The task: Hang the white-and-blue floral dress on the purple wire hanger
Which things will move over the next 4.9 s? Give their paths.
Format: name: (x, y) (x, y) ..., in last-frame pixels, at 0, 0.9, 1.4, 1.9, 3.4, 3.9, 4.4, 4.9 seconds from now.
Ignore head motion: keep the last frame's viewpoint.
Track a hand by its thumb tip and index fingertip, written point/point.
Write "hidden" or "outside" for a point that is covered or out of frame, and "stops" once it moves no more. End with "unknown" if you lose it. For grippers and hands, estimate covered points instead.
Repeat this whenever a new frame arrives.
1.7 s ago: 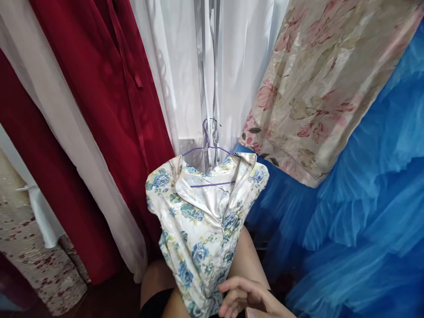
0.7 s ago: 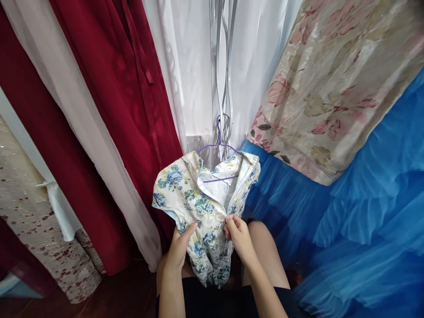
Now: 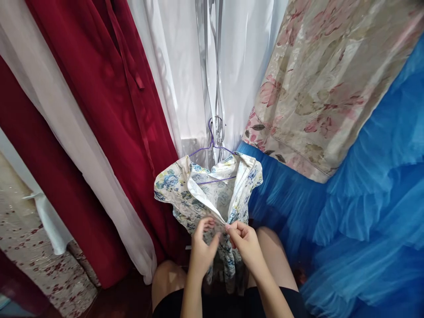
white-and-blue floral dress: (209, 205) (215, 211) (215, 206) (229, 205) (254, 221) (226, 219) (220, 199) (223, 205)
left hand: (218, 231)/(214, 222) (216, 222)/(218, 221) (200, 154)/(202, 155) unknown
right hand: (225, 224)/(232, 238) (222, 162)/(222, 168) (219, 177)/(226, 185) (232, 202)/(232, 211) (272, 166)/(274, 169) (244, 163)/(237, 162) (244, 162)/(242, 163) (262, 152)/(262, 158)

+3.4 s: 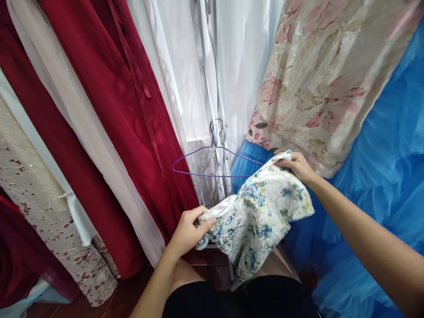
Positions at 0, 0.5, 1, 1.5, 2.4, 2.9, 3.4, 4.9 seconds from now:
white-and-blue floral dress: (255, 216) (229, 215) (224, 197) (225, 202) (196, 235) (226, 212) (225, 217) (232, 202)
purple wire hanger: (214, 155) (212, 154) (214, 151) (214, 148) (218, 183) (230, 153) (224, 152) (229, 153)
left hand: (217, 221)/(212, 225) (186, 197)/(183, 202) (175, 161)/(178, 156) (186, 154)/(185, 160) (221, 183)/(224, 180) (206, 211)/(201, 202) (206, 208)/(199, 199) (248, 245)/(256, 250)
right hand: (273, 163)/(276, 165) (245, 161)/(239, 160) (246, 161)/(244, 161) (263, 150)/(263, 155) (257, 208)/(256, 183) (271, 176)/(266, 151) (271, 172)/(264, 149) (248, 195)/(248, 201)

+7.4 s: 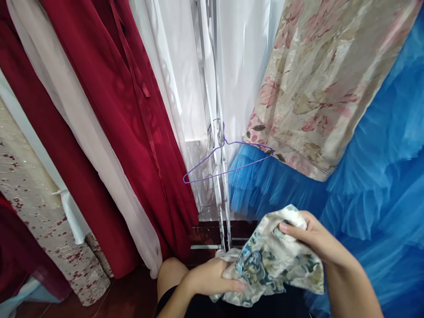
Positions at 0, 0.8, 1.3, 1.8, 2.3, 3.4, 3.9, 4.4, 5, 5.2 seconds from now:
white-and-blue floral dress: (272, 258) (211, 210) (220, 214) (238, 210) (228, 212) hidden hidden (215, 218) (216, 218) (218, 214)
purple wire hanger: (225, 153) (226, 153) (225, 153) (222, 150) (221, 152) hidden hidden (213, 159) stops
left hand: (243, 284)/(247, 266) (182, 169)/(185, 169) (200, 159)/(201, 163) (187, 160)/(190, 163) (184, 166)/(184, 163) unknown
right hand: (277, 228)/(275, 232) (233, 178)/(233, 180) (258, 182)/(260, 156) (271, 164)/(266, 173) (274, 164)/(263, 174) unknown

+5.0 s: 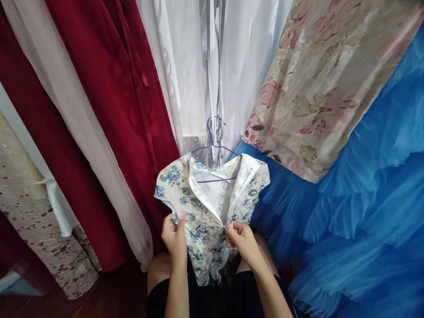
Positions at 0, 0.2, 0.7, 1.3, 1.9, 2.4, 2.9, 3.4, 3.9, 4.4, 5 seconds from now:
white-and-blue floral dress: (211, 215) (213, 211) (217, 206) (215, 203) (215, 197) (230, 213) (236, 264) (249, 204) (224, 208) (218, 202) (217, 199)
purple wire hanger: (213, 155) (213, 155) (213, 155) (213, 155) (213, 155) (213, 155) (213, 155) (213, 155) (208, 154) (211, 152) (181, 145)
left hand: (183, 218)/(177, 214) (201, 222)/(203, 219) (219, 225)/(220, 224) (225, 236)/(226, 239) (173, 151)/(177, 154) (196, 202)/(198, 205) (226, 219)/(229, 216) (226, 211)/(226, 213) (180, 216)/(182, 216) (172, 156)/(172, 149) (172, 148)/(173, 146)
right hand: (223, 227)/(230, 238) (223, 228)/(228, 240) (215, 220)/(216, 226) (218, 161)/(221, 167) (217, 185)/(220, 191) (240, 212)/(242, 222) (232, 247)/(225, 241) (256, 155)/(255, 154) (242, 161)/(241, 160) (242, 163)/(240, 162) (248, 141)/(232, 155)

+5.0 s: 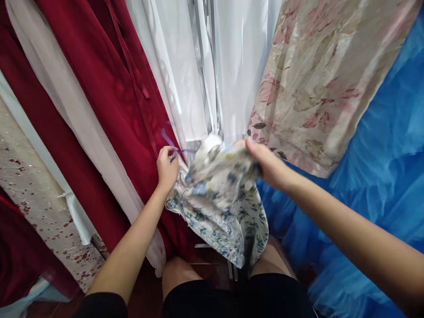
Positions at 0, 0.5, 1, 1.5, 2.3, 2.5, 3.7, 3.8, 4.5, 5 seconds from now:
white-and-blue floral dress: (222, 201) (174, 268) (218, 201) (227, 212) (235, 198) (237, 197) (229, 197) (231, 198) (250, 245) (256, 254)
purple wire hanger: (182, 152) (175, 202) (222, 144) (220, 157) (227, 154) stops
left hand: (176, 155)/(177, 152) (205, 170)/(203, 160) (199, 200)/(198, 191) (216, 230)/(206, 216) (239, 232)/(237, 225) (244, 232)/(245, 232) (182, 150)/(184, 150) (176, 152)/(179, 152) (237, 212)/(240, 210) (247, 250)/(252, 237)
right hand: (246, 143)/(232, 157) (223, 210)/(216, 180) (260, 169)/(265, 152) (279, 205)/(283, 197) (239, 227)/(241, 244) (242, 211)/(241, 224) (227, 186)/(231, 195) (227, 187)/(231, 196) (260, 212)/(249, 221) (254, 226)/(248, 225)

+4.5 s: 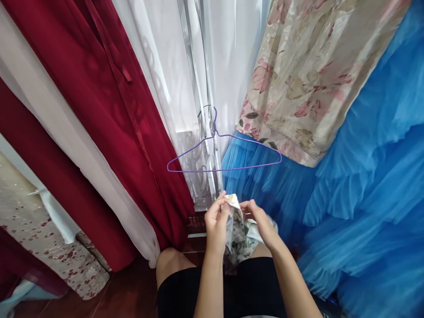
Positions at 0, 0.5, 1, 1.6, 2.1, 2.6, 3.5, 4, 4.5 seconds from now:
white-and-blue floral dress: (240, 234) (246, 242) (218, 206) (221, 203) (234, 196) (221, 202) hidden hidden (210, 208)
purple wire hanger: (219, 148) (219, 148) (219, 148) (217, 145) (212, 137) (211, 140) hidden hidden (208, 146)
left hand: (227, 203)/(231, 201) (237, 239)/(242, 227) (176, 187)/(175, 185) (191, 157)/(191, 156) (178, 154)/(176, 152) (171, 176)/(165, 166) unknown
right hand: (250, 202)/(239, 212) (243, 216)/(238, 216) (239, 168)/(234, 153) (250, 175)/(240, 161) (253, 145)/(245, 154) (265, 148)/(250, 160) (339, 288)/(263, 262) unknown

